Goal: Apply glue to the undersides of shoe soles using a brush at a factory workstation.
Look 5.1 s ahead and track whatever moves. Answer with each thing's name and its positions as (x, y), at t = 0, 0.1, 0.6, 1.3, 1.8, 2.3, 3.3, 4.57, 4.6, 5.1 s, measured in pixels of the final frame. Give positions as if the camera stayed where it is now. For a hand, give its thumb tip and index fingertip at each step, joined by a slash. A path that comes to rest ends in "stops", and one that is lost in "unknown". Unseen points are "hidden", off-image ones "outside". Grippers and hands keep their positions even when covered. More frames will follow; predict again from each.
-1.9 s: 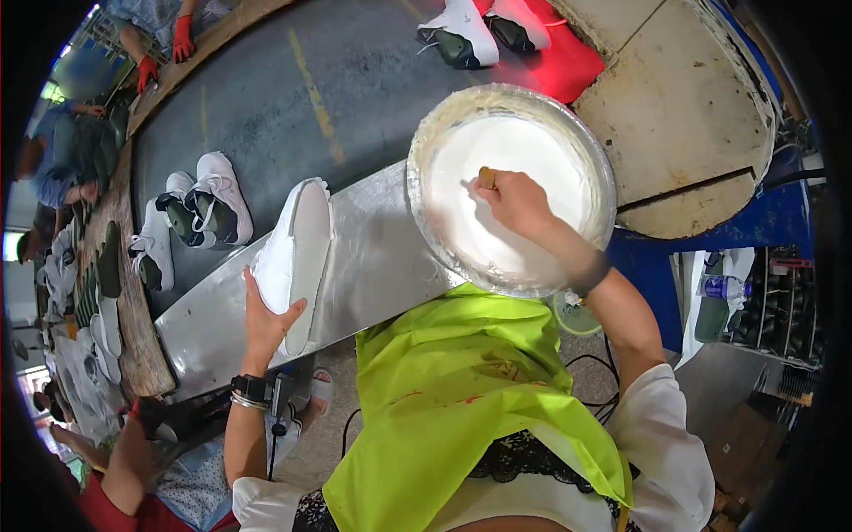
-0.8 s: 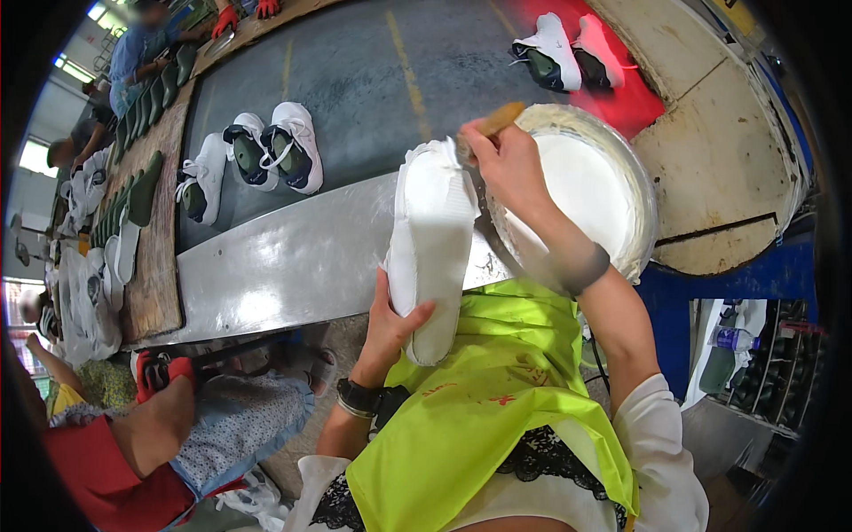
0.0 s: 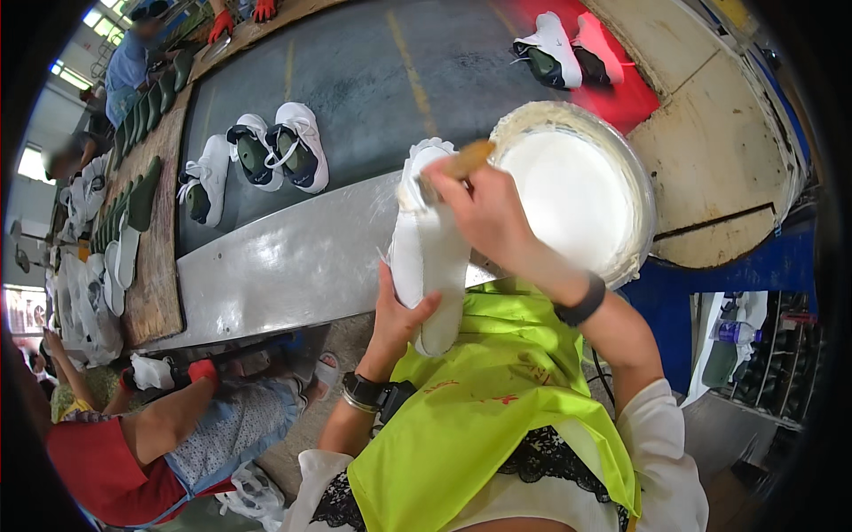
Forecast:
wooden-handled glue brush: (447, 172) (443, 142) (447, 132) (457, 123) (472, 151) (468, 158) (614, 158) (597, 190) (590, 186) (562, 177)
white sneaker on green last: (431, 249) (434, 251) (430, 250) (418, 250) (403, 250) (393, 249) (520, 44) stops
white sneaker on green last: (300, 148) (300, 148) (300, 148) (300, 148) (300, 148) (300, 148) (300, 148) (369, 228) (369, 226) (382, 228)
left hand: (439, 294)/(403, 252) (442, 294)/(401, 255) (440, 293)/(401, 252) (423, 301)/(395, 257) (406, 305)/(388, 259) (386, 307)/(372, 263) (421, 82)/(387, 43) (360, 261)/(319, 203) (362, 263)/(323, 201) (368, 277)/(338, 223)
right hand: (440, 173)/(437, 177) (432, 145)/(432, 148) (441, 136)/(439, 135) (444, 128)/(444, 127) (458, 158)/(460, 159) (457, 164)/(456, 170) (617, 155)/(603, 150) (595, 183)/(581, 179) (588, 183)/(576, 179) (556, 178)/(557, 183)

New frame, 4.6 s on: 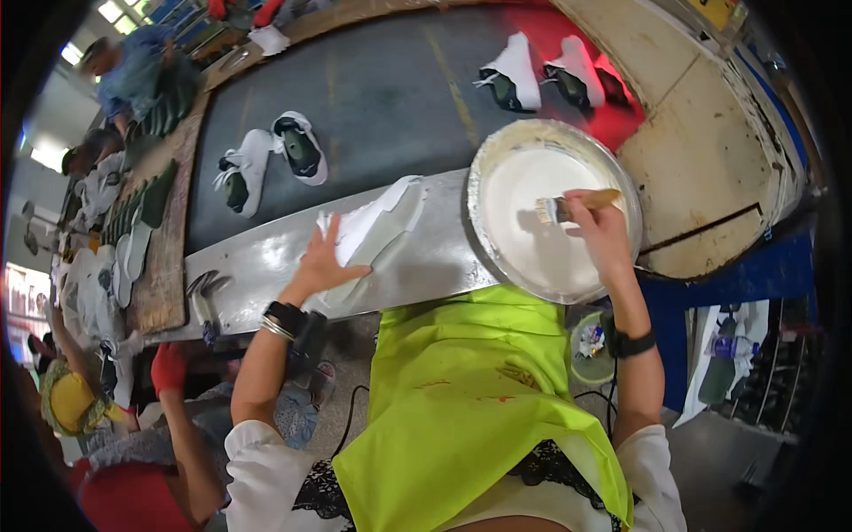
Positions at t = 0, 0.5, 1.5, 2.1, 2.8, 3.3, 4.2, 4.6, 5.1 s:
wooden-handled glue brush: (579, 203) (555, 197) (465, 127) (439, 174) (465, 136) (439, 168) (468, 160) (479, 168) (570, 183)
white sneaker on green last: (374, 237) (378, 254) (431, 236) (428, 242) (421, 238) (412, 239) (415, 235) (393, 224) (461, 90)
left hand: (366, 273)/(333, 213) (370, 285)/(346, 235) (435, 271)/(414, 239) (433, 274)/(409, 240) (425, 278)/(405, 245) (419, 276)/(405, 245) (417, 274)/(405, 244) (396, 254)/(392, 235) (508, 94)/(476, 89)
right hand: (576, 200)/(567, 198) (549, 198)/(551, 203) (450, 126)/(450, 131) (428, 166)/(433, 167) (454, 142)/(452, 143) (430, 173)/(429, 172) (460, 163)/(460, 165) (472, 163)/(471, 165) (582, 186)/(570, 181)

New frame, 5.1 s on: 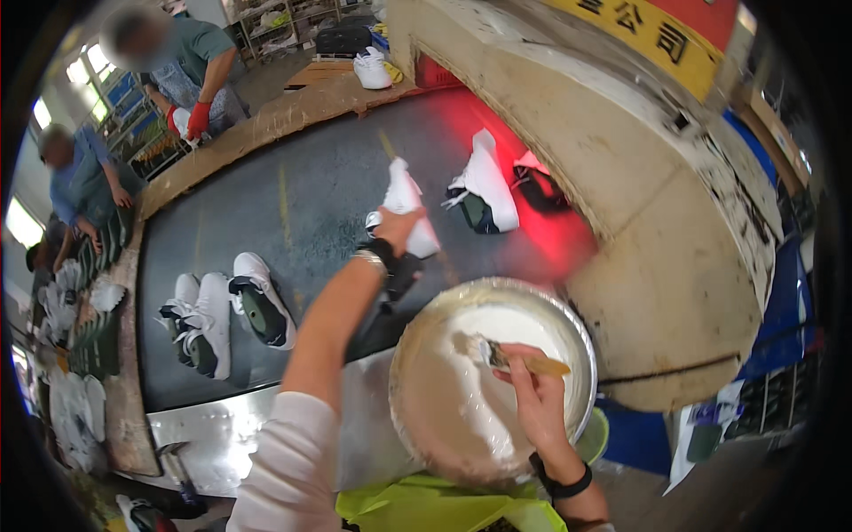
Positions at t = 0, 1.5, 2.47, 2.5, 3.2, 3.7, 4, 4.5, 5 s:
wooden-handled glue brush: (516, 358) (538, 402) (531, 363) (531, 362) (548, 361) (538, 355) (529, 354) (532, 358) (403, 374)
white sneaker on green last: (406, 213) (486, 241) stops
white sneaker on green last: (262, 301) (337, 414) (351, 412) (351, 412) (350, 420) (343, 411) (337, 403) (354, 413) (381, 423)
left hand: (454, 220)/(421, 213) (330, 429)/(287, 377) (338, 424)/(302, 384) (349, 414)/(315, 373) (375, 351)/(364, 342) (347, 339)/(324, 317) (339, 435)/(289, 393) (356, 451)/(323, 413) (380, 462)/(350, 421)
right hand: (530, 361)/(517, 353) (550, 398)/(526, 388) (529, 363)/(524, 357) (529, 365)/(524, 359) (542, 364)/(534, 356) (532, 357)/(525, 353) (522, 362)/(527, 360) (528, 356)/(526, 351) (398, 373)/(387, 368)

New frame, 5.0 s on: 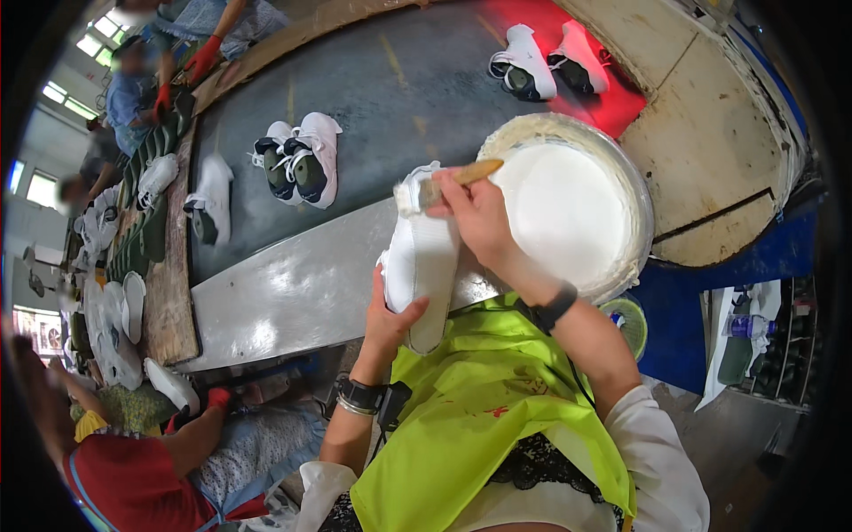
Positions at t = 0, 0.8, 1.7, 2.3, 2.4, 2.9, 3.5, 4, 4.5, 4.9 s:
wooden-handled glue brush: (449, 182) (417, 202) (455, 228) (499, 144) (475, 145) (497, 135) (556, 182) (480, 178) (498, 191) (480, 172)
white sneaker on green last: (423, 257) (411, 263) (394, 262) (384, 276) (392, 284) (416, 288) (393, 256) (420, 266) (406, 264) (395, 258)
left hand: (423, 299)/(391, 262) (412, 305)/(389, 264) (395, 307)/(380, 267) (370, 331)/(393, 314) (373, 345)/(401, 324) (413, 358)/(405, 301) (393, 320)/(368, 270) (417, 326)/(380, 266) (401, 322)/(366, 265) (391, 318)/(356, 266)
right hand: (444, 177)/(432, 180) (415, 204)/(411, 200) (446, 217)/(458, 229) (491, 136)/(475, 133) (475, 137)/(462, 134) (495, 129)/(484, 129) (547, 187)/(551, 194) (464, 190)/(459, 186) (482, 191)/(488, 196) (471, 176)/(468, 174)

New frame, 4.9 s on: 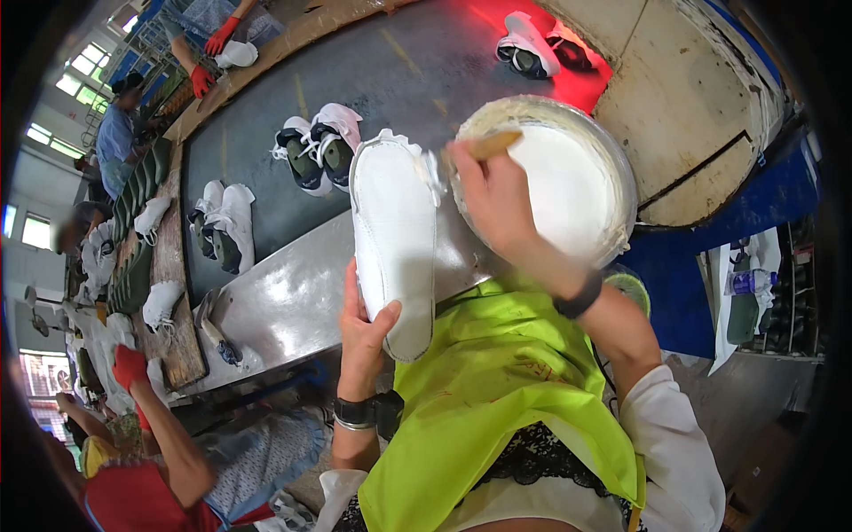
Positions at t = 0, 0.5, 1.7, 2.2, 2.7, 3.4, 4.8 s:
wooden-handled glue brush: (469, 152) (441, 214) (599, 143) (573, 140) (608, 203) (540, 157) (510, 195)
white sneaker on green last: (395, 243) (397, 242) (500, 49) stops
white sneaker on green last: (335, 144) (335, 144) (357, 121) (311, 147) (390, 212) (342, 273) (454, 256)
left hand: (397, 303)/(358, 259) (400, 297)/(359, 254) (402, 155)/(377, 109) (318, 184)/(290, 144) (369, 253)/(395, 214) (336, 337)/(347, 320) (462, 315)/(440, 277)
right hand: (461, 156)/(457, 156) (430, 205)/(422, 199) (600, 141)/(590, 138) (572, 136)/(562, 136) (608, 196)/(593, 194) (537, 171)/(538, 172) (500, 194)/(504, 197)

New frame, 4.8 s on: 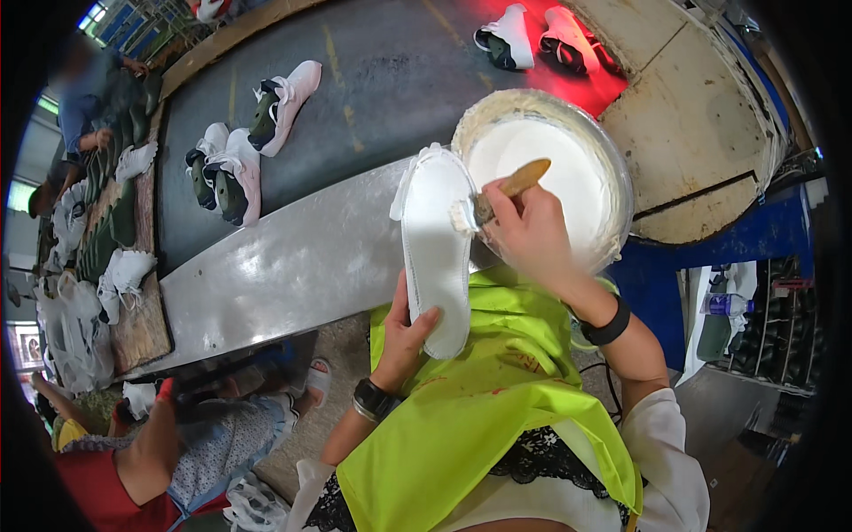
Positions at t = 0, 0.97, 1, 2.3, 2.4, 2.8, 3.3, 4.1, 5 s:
wooden-handled glue brush: (501, 193) (422, 173) (423, 166) (481, 126) (465, 124) (531, 154) (511, 160) (451, 208) (402, 225)
white sneaker on green last: (435, 250) (433, 259) (432, 259) (411, 268) (412, 274) (387, 259) (392, 257) (398, 261) (403, 261)
left hand: (438, 310)/(417, 268) (442, 312)/(416, 267) (441, 312)/(414, 267) (390, 352)/(411, 315) (400, 345)/(405, 305) (387, 321)/(376, 283) (394, 316)/(377, 279) (399, 319)/(380, 276) (408, 317)/(389, 276)
right hand: (491, 191)/(493, 193) (415, 181)/(414, 178) (414, 170)/(411, 167) (475, 118)/(465, 119) (458, 115)/(449, 117) (522, 154)/(527, 163) (499, 163)/(496, 159) (438, 211)/(448, 207) (395, 226)/(397, 219)

